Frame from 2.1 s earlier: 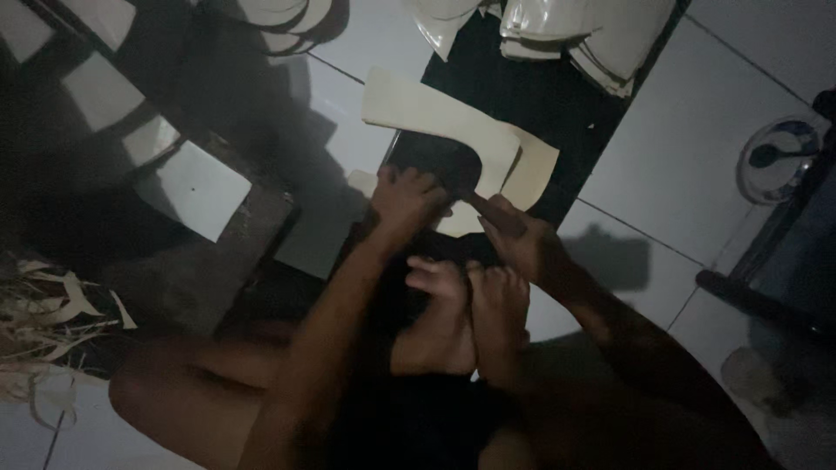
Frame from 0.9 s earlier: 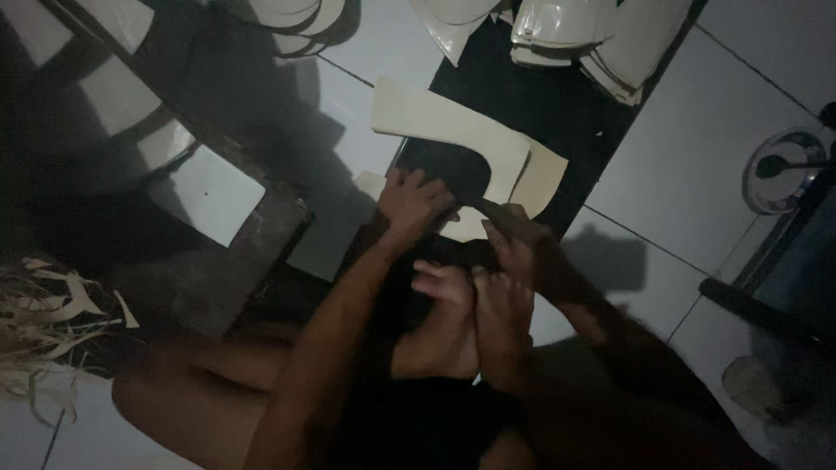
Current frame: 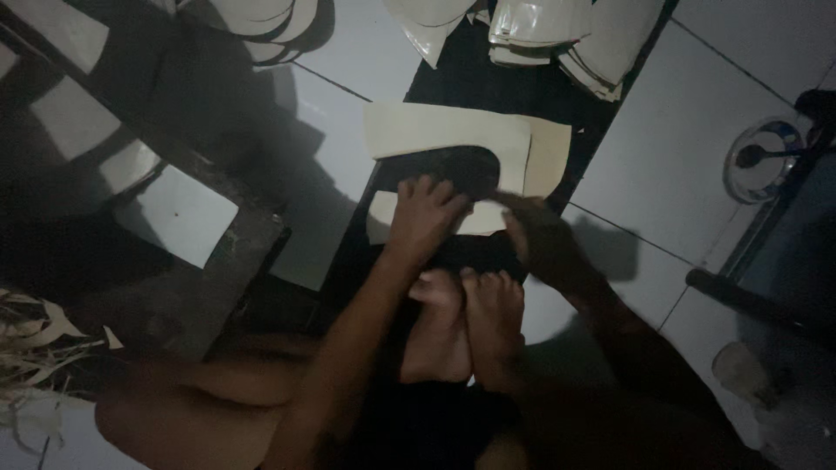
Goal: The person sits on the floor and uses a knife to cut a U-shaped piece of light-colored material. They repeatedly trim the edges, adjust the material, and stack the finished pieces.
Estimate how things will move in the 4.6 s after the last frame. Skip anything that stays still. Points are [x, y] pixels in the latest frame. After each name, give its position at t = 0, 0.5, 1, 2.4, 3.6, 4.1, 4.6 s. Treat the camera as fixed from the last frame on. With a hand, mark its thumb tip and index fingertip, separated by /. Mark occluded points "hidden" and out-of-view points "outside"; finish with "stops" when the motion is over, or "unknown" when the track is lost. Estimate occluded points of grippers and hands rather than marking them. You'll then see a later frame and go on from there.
small dark hammer-like tool: [522, 209] [507, 222] [512, 220] [482, 229] [447, 236] [448, 223] [434, 222]
left hand: [461, 214]/[463, 205] [445, 220]/[456, 211] [446, 218]/[455, 212] [426, 215]/[429, 205] [410, 217]/[401, 202] [419, 209]/[403, 197] [410, 201]/[398, 192]
right hand: [507, 215]/[494, 190] [499, 235]/[482, 203] [498, 231]/[486, 202] [477, 231]/[465, 197] [457, 246]/[457, 224] [446, 221]/[459, 218] [436, 220]/[446, 213]

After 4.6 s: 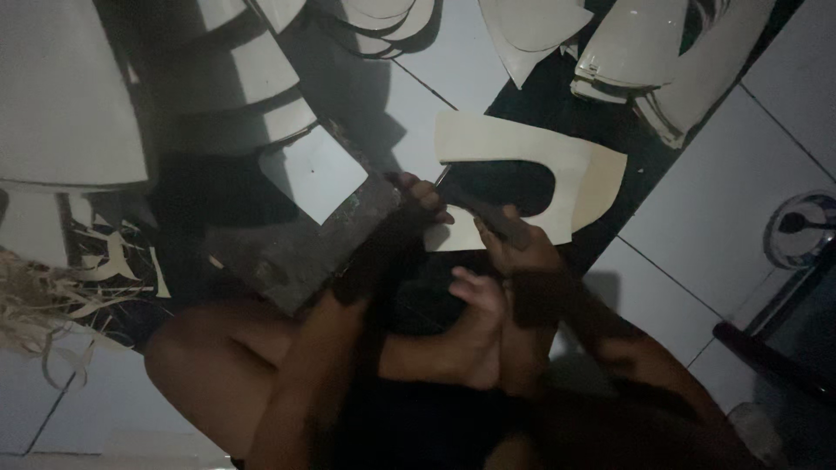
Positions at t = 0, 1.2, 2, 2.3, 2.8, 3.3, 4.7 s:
cream U-shaped layered shoe upper: [570, 187] [576, 184] [552, 184] [565, 196] [582, 218] [573, 287] [510, 204]
small dark hammer-like tool: [500, 223] [465, 222] [597, 308] [599, 301] [664, 271] stops
left hand: [451, 210]/[441, 200] [440, 226]/[434, 209] [515, 246]/[519, 204] [533, 235]/[528, 224] [552, 223]/[512, 154] [610, 330]/[614, 280] [496, 199]/[518, 186]
right hand: [482, 229]/[490, 224] [467, 228]/[475, 221] [584, 317]/[594, 322] [595, 300]/[619, 285] [606, 252]/[586, 242] [585, 340]/[562, 308] [491, 234]/[500, 228]

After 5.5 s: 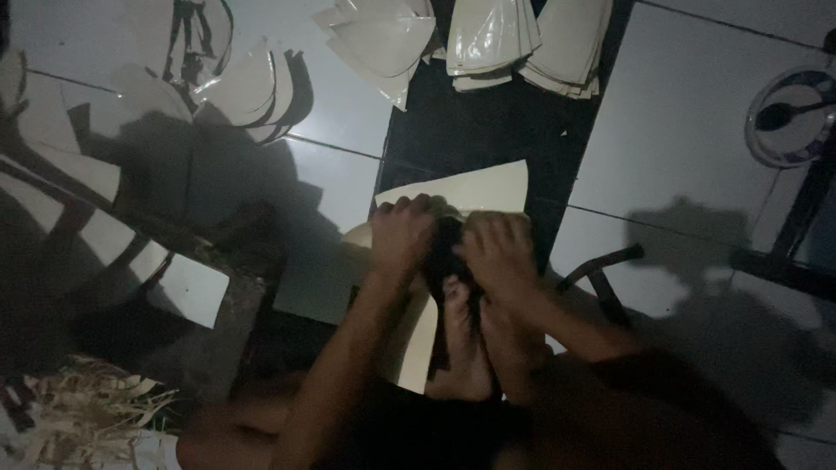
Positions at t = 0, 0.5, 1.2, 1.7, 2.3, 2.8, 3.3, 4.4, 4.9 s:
cream U-shaped layered shoe upper: [447, 198] [453, 207] [455, 216] [453, 206] [455, 205] [443, 203] [429, 207] [436, 208] [416, 208]
left hand: [435, 219]/[439, 206] [432, 214]/[427, 215] [432, 228]/[443, 216] [445, 218]/[426, 213] [443, 216]/[433, 206] [424, 218]/[406, 222] [414, 221]/[399, 225] [416, 220]/[396, 216] [416, 221]/[396, 215]
right hand: [459, 249]/[472, 229] [504, 236]/[509, 217] [512, 237]/[498, 219] [501, 219]/[514, 202] [500, 225]/[486, 220] [470, 225]/[458, 218] [459, 226]/[448, 222] [485, 200]/[477, 174] [433, 224]/[415, 219]

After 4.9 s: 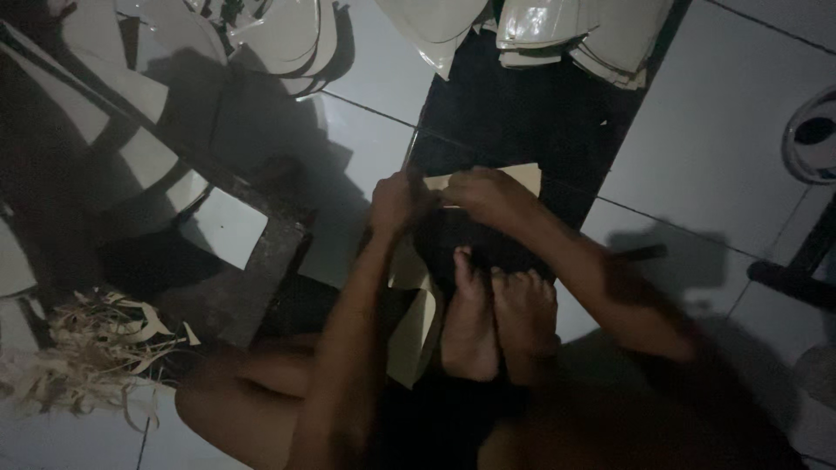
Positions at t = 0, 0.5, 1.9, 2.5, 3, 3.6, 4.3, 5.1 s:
cream U-shaped layered shoe upper: [441, 184] [464, 181] [454, 165] [453, 171] [514, 125] [511, 171] [510, 161] [507, 194]
left hand: [438, 198]/[418, 189] [447, 190]/[446, 181] [449, 176]/[426, 159] [453, 230]/[433, 228] [474, 112]/[470, 108] [474, 173]/[462, 173] [485, 178]/[464, 175] [453, 180]/[445, 176]
right hand: [460, 202]/[442, 195] [498, 208]/[519, 200] [476, 184]/[466, 173] [470, 168]/[485, 150] [542, 140]/[532, 150] [510, 200]/[518, 197] [492, 189]/[500, 186] [481, 180]/[475, 174]

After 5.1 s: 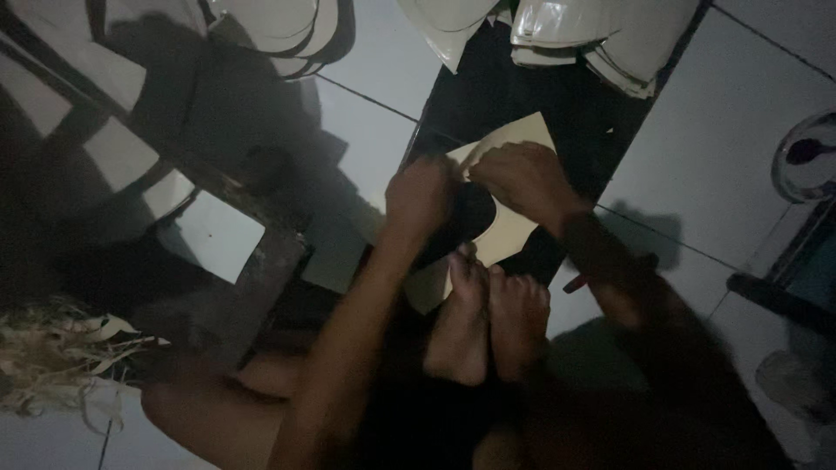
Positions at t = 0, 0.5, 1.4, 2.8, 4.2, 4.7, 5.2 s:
cream U-shaped layered shoe upper: [504, 196] [511, 201] [543, 200] [537, 180] [576, 180] [463, 97] [464, 104]
small dark hammer-like tool: [609, 273] [609, 273] [609, 273] hidden [643, 274] [643, 262] [576, 231]
left hand: [449, 176]/[440, 172] [432, 182]/[419, 183] [454, 165]/[419, 119] [404, 161]/[391, 134] [474, 159]/[471, 134] [451, 206]/[440, 201] [527, 259]/[532, 228]
right hand: [480, 179]/[474, 173] [483, 181]/[472, 175] [539, 177]/[566, 150] [436, 164]/[419, 164] [607, 272]/[610, 232] [620, 266]/[622, 245] [543, 224]/[536, 206]

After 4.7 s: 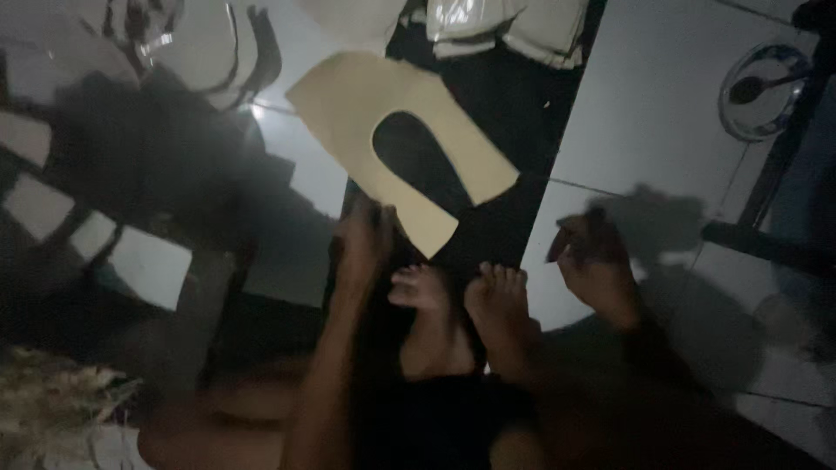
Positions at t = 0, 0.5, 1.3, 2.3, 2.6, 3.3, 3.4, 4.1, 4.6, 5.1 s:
cream U-shaped layered shoe upper: [379, 102] [381, 109] [382, 106] [384, 102] [388, 101] [438, 109] [465, 172] [463, 184] [469, 172] [469, 182]
small dark hammer-like tool: [577, 235] [502, 214] [488, 210] [513, 166] [457, 200] [461, 124] [485, 157] [444, 163] [462, 226] [528, 214]
left hand: [388, 210]/[380, 206] [472, 250]/[472, 218] [468, 244]/[473, 205] [430, 211]/[432, 188] [420, 232]/[420, 215] [395, 219]/[398, 197] [385, 228]/[385, 209] [443, 231]/[441, 212] [440, 228]/[439, 216] [442, 219]/[434, 213]
right hand: [565, 243]/[563, 221] [480, 213]/[472, 197] [478, 201]/[466, 180] [482, 162]/[492, 145] [440, 194]/[436, 186] [437, 125]/[449, 113] [463, 157]/[472, 152] [436, 166]/[427, 151] [461, 218]/[454, 199] [505, 199]/[500, 192]

